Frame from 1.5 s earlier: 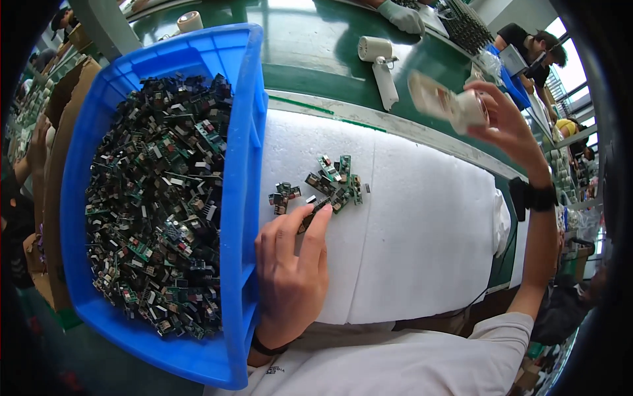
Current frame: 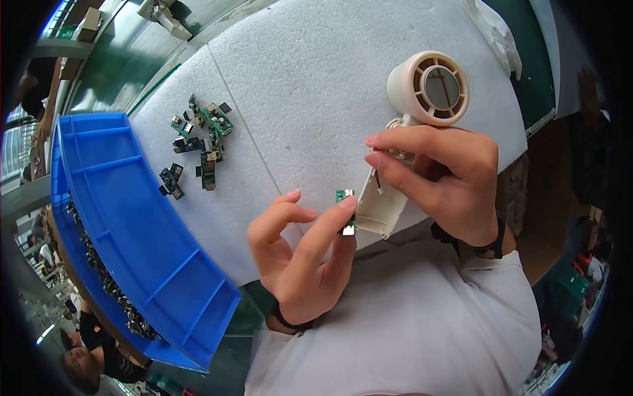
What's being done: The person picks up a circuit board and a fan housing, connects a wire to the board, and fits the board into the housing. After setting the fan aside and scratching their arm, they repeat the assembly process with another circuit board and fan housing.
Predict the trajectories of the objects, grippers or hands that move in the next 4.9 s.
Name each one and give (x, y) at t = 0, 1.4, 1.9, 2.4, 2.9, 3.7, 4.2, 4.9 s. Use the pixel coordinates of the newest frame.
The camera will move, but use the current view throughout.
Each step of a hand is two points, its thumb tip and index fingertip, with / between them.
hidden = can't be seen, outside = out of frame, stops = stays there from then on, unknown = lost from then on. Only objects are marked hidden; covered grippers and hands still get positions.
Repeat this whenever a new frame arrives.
cream handheld fan housing: (410, 129) (412, 146) (407, 152) (408, 159) (409, 163) (400, 162) (404, 167) (404, 167)
small green circuit board: (346, 212) (356, 185) (357, 190) (363, 198) (365, 195) (381, 186) (379, 190) (374, 189)
left hand: (340, 223)/(350, 196) (348, 202)/(343, 171) (348, 203)/(346, 172) (353, 208)/(355, 185) (349, 201)/(361, 184) (357, 197)/(373, 176) (353, 200)/(364, 178) (357, 200)/(361, 178)
right hand: (379, 164)/(380, 146) (395, 187)/(396, 177) (390, 194)/(390, 178) (396, 198)/(392, 186) (386, 207)/(383, 191) (418, 229)/(409, 219) (402, 241)/(385, 229) (396, 229)/(395, 213)

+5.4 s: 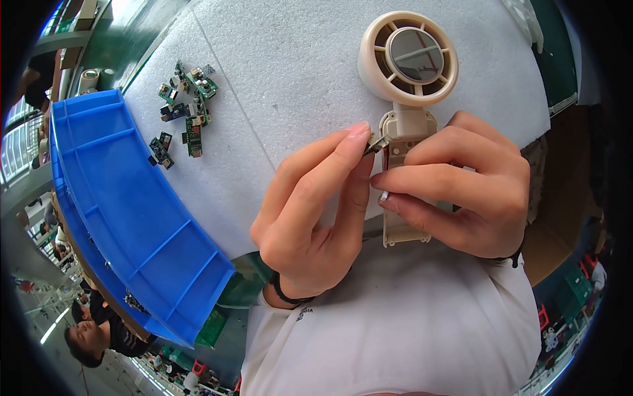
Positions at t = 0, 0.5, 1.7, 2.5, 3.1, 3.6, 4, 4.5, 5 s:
cream handheld fan housing: (409, 121) (411, 120) (415, 119) (425, 127) (387, 112) outside stops
small green circuit board: (377, 145) (381, 146) (397, 153) (399, 166) (369, 169) hidden hidden hidden hidden
small green circuit board: hidden hidden hidden hidden (194, 141) (202, 133) (218, 159) (227, 154) (228, 142)
left hand: (359, 161)/(357, 131) (355, 162)/(360, 131) (371, 167)/(383, 139) (372, 174)/(379, 154) (260, 186)/(245, 156) (248, 148)/(224, 119) (262, 157)/(240, 126) (273, 162)/(251, 131) (270, 156)/(254, 128)
right hand: (401, 196)/(391, 179) (423, 169)/(412, 157) (421, 148)/(418, 139) (406, 171)/(407, 152) (415, 101)/(352, 19) unknown

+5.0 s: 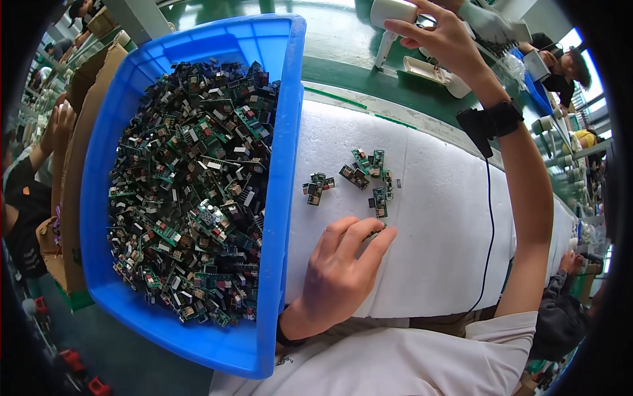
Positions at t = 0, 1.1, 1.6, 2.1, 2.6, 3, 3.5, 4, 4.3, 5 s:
cream handheld fan housing: (392, 22) (364, 32) (353, 33) (500, 150) (448, 249) (440, 242) (439, 270) (432, 269) (429, 270) (420, 275)
small green circuit board: (377, 230) (366, 233) (365, 232) (371, 226) (381, 229) (443, 302) (434, 332) (433, 289) (440, 278) (440, 286)
left hand: (367, 249)/(389, 232) (366, 243)/(386, 231) (366, 242)/(385, 226) (362, 246)/(385, 229) (360, 241)/(381, 226) (414, 304)/(443, 297) (410, 336)/(433, 336) (403, 301)/(426, 288) (409, 285)/(433, 272) (411, 285)/(436, 271)
right hand: (386, 26)/(393, 7) (364, 49)/(376, 13) (360, 49)/(373, 16) (530, 108)/(504, 104) (478, 241)/(486, 231) (448, 279)/(445, 261) (439, 297)/(447, 283) (429, 283)/(440, 274) (429, 282)/(440, 273) (432, 294)/(439, 287)

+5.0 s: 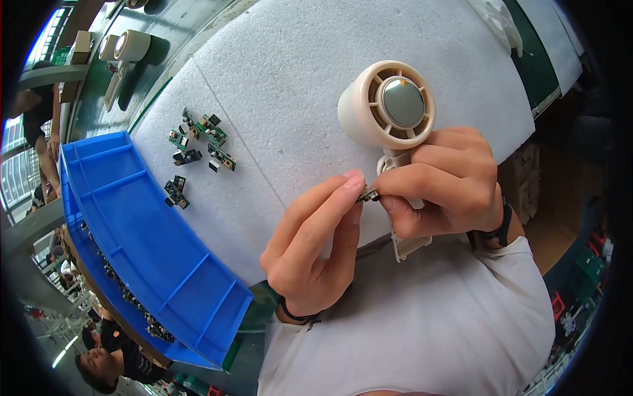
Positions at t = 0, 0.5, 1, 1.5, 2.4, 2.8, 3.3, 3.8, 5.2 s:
cream handheld fan housing: (398, 153) (405, 159) (397, 167) (388, 163) (340, 197) (334, 204) (330, 205) (343, 200) (338, 183)
small green circuit board: (369, 195) (380, 206) (372, 222) (371, 214) (354, 200) (354, 199) (358, 202) (364, 208) (363, 207)
left hand: (349, 201)/(351, 175) (358, 210)/(369, 192) (361, 229)/(366, 208) (351, 220)/(359, 204) (344, 214)/(339, 193) (344, 214)/(339, 192) (340, 214)/(339, 195) (349, 217)/(350, 202) (349, 218)/(353, 208)
right hand: (397, 191)/(386, 186) (400, 194)/(389, 191) (388, 220)/(387, 205) (377, 213)/(376, 198) (388, 209)/(375, 199) (388, 196)/(377, 179) (391, 190)/(369, 182) (391, 195)/(371, 191) (376, 210)/(364, 196)

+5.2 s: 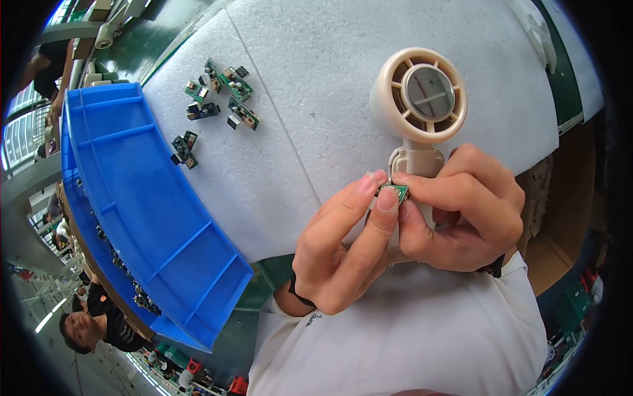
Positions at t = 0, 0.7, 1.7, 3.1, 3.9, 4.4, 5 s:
cream handheld fan housing: (419, 150) (373, 209) (100, 43) stops
left hand: (374, 204)/(386, 192) (262, 158)/(210, 133) (298, 163)/(254, 131) unknown
right hand: (406, 199)/(401, 180) (435, 152)/(360, 88) (421, 119)/(358, 49) (397, 203)/(443, 157) (299, 197)/(296, 141) (280, 191)/(286, 128) (296, 206)/(292, 157)

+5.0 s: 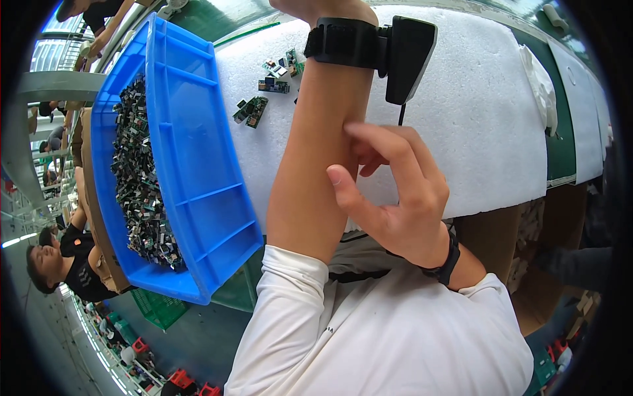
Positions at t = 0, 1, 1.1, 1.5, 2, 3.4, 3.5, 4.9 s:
left hand: outside/(386, 5) outside outside outside outside (438, 53)/(435, 64) (433, 56)/(429, 66) (330, 129)/(327, 112)
right hand: (339, 177)/(353, 134) (365, 185)/(366, 148) (399, 142)/(435, 98) (391, 132)/(401, 107) (364, 181)/(386, 142) (354, 252)/(357, 208) (353, 251)/(355, 207) outside

